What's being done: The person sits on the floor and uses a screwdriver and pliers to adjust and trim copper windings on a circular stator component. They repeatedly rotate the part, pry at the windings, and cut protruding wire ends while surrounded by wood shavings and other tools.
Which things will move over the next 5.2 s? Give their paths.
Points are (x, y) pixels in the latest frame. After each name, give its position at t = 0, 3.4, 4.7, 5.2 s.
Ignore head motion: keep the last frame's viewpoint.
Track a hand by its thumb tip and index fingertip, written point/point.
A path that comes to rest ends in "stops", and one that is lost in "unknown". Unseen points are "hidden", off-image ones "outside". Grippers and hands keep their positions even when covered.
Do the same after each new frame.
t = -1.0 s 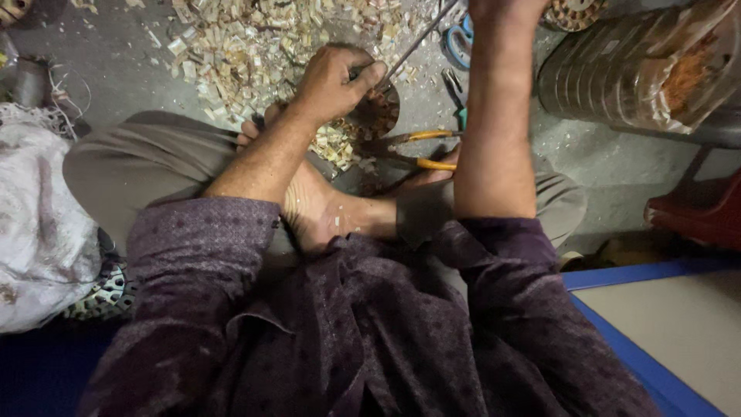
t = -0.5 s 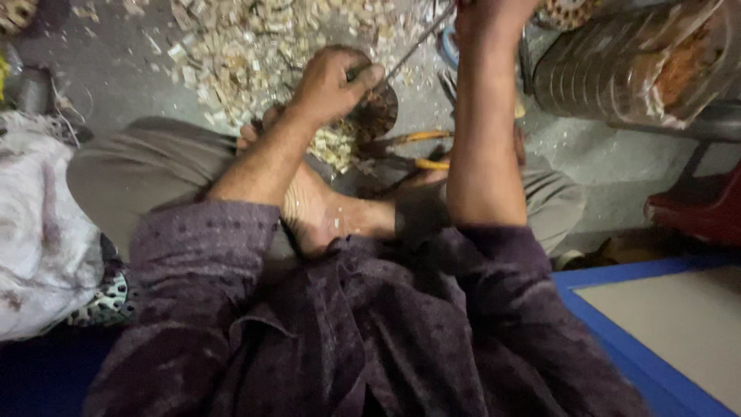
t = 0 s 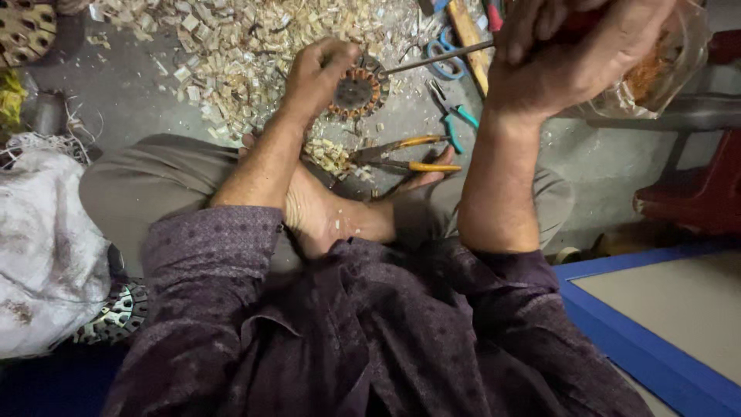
round stator with copper windings: (354, 87) (364, 115) (358, 111) (357, 116)
long red-handled screwdriver: (467, 50) hidden (464, 78) (447, 75)
left hand: (354, 49)/(354, 50) (391, 77)/(359, 88) (379, 73)/(358, 81) (385, 84)/(361, 87)

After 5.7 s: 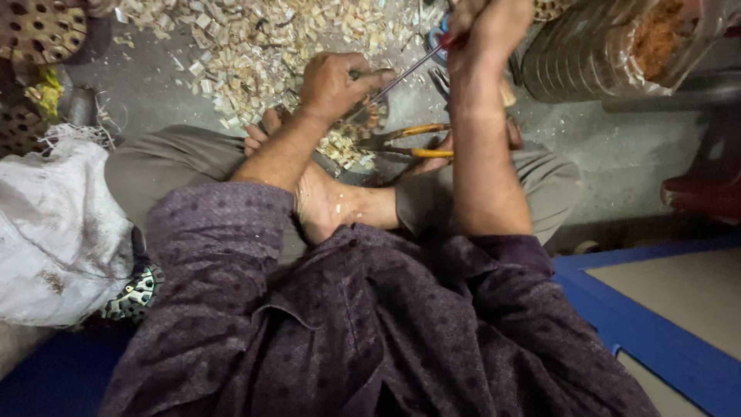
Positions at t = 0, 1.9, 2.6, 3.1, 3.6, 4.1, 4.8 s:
round stator with copper windings: (359, 108) (351, 92) (360, 74) (357, 74) (358, 85) (357, 89) (360, 72)
long red-handled screwdriver: (428, 56) (435, 43) (473, 46) (463, 52) (430, 30) (436, 22) (475, 59)
left hand: (392, 73)/(359, 80) (369, 63)/(356, 59) (362, 49)/(356, 51) (370, 58)/(355, 46) (367, 69)/(353, 71) (377, 59)/(360, 52) (362, 40)/(358, 39)
right hand: outside/(474, 1) outside (652, 13)/(579, 30) (605, 39)/(550, 38) (553, 2)/outside outside (662, 46)/(631, 15)

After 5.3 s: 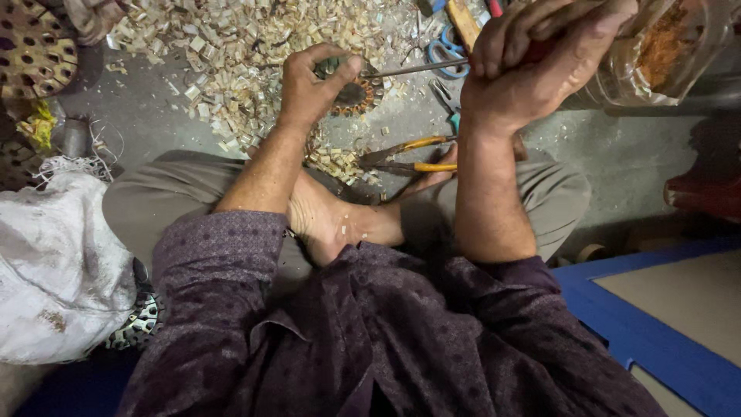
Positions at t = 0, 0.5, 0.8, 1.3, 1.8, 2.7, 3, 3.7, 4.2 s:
long red-handled screwdriver: (454, 63) (422, 31) (438, 42) (470, 63) (457, 59) (426, 50) (426, 48) (455, 72) (448, 69)
left hand: (359, 68)/(346, 59) (365, 73)/(356, 66) (352, 58)/(340, 51) (350, 50)/(351, 44) (362, 63)/(348, 56) (368, 76)/(357, 68) (363, 77)/(356, 72) (363, 65)/(354, 60) (365, 66)/(358, 65)
right hand: (598, 35)/(552, 11) outside (435, 78)/(432, 95) (623, 58)/(587, 31) (601, 39)/(568, 8) outside outside/(488, 10) (602, 49)/(577, 27) (575, 28)/(550, 14)

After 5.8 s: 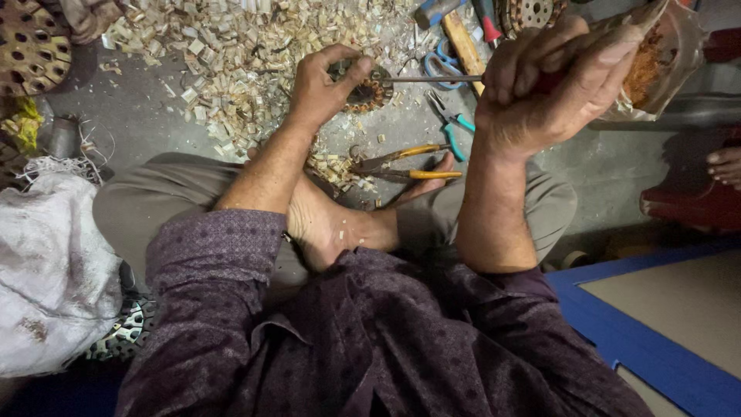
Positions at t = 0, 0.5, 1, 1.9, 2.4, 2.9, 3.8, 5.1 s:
round stator with copper windings: (361, 86) (363, 87) (362, 84) (363, 87) (365, 86) (370, 72) (367, 86) (366, 87)
long red-handled screwdriver: (465, 79) (444, 58) (428, 42) (464, 73) hidden hidden (476, 76) hidden

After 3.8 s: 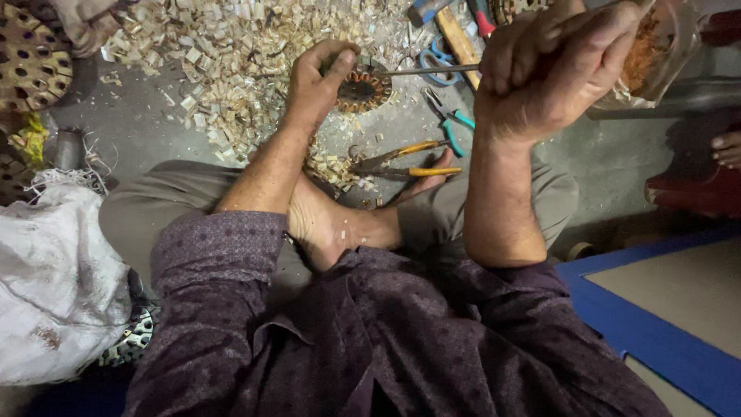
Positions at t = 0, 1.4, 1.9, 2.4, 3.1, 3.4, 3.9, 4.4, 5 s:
long red-handled screwdriver: (463, 68) hidden hidden hidden (419, 81) (448, 35) (453, 39) (402, 47) (460, 70)
left hand: (354, 55)/(355, 50) (364, 72)/(357, 63) (369, 69)/(362, 60) (373, 74)/(363, 63) (366, 69)/(358, 64) (375, 78)/(366, 68) (371, 74)/(363, 68) (370, 77)/(364, 70) (350, 48)/(349, 42)

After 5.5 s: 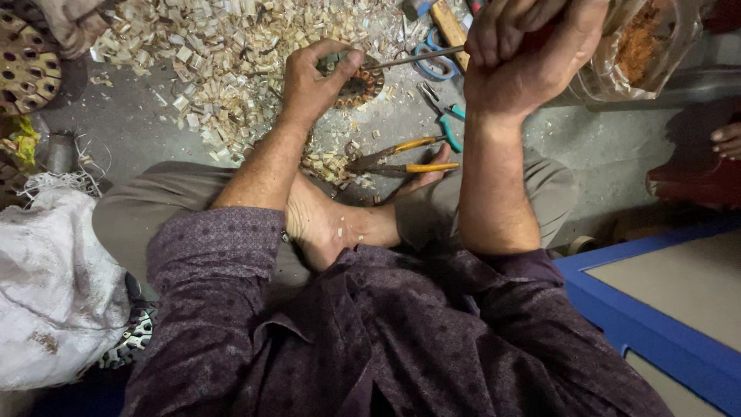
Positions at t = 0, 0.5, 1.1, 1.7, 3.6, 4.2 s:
long red-handled screwdriver: (449, 51) hidden hidden (458, 64) (413, 20) (459, 66)
left hand: (358, 62)/(348, 55) (356, 55)/(351, 50) (348, 51)/(341, 48) (361, 65)/(351, 58) (363, 66)/(354, 60) (351, 55)/(347, 46)

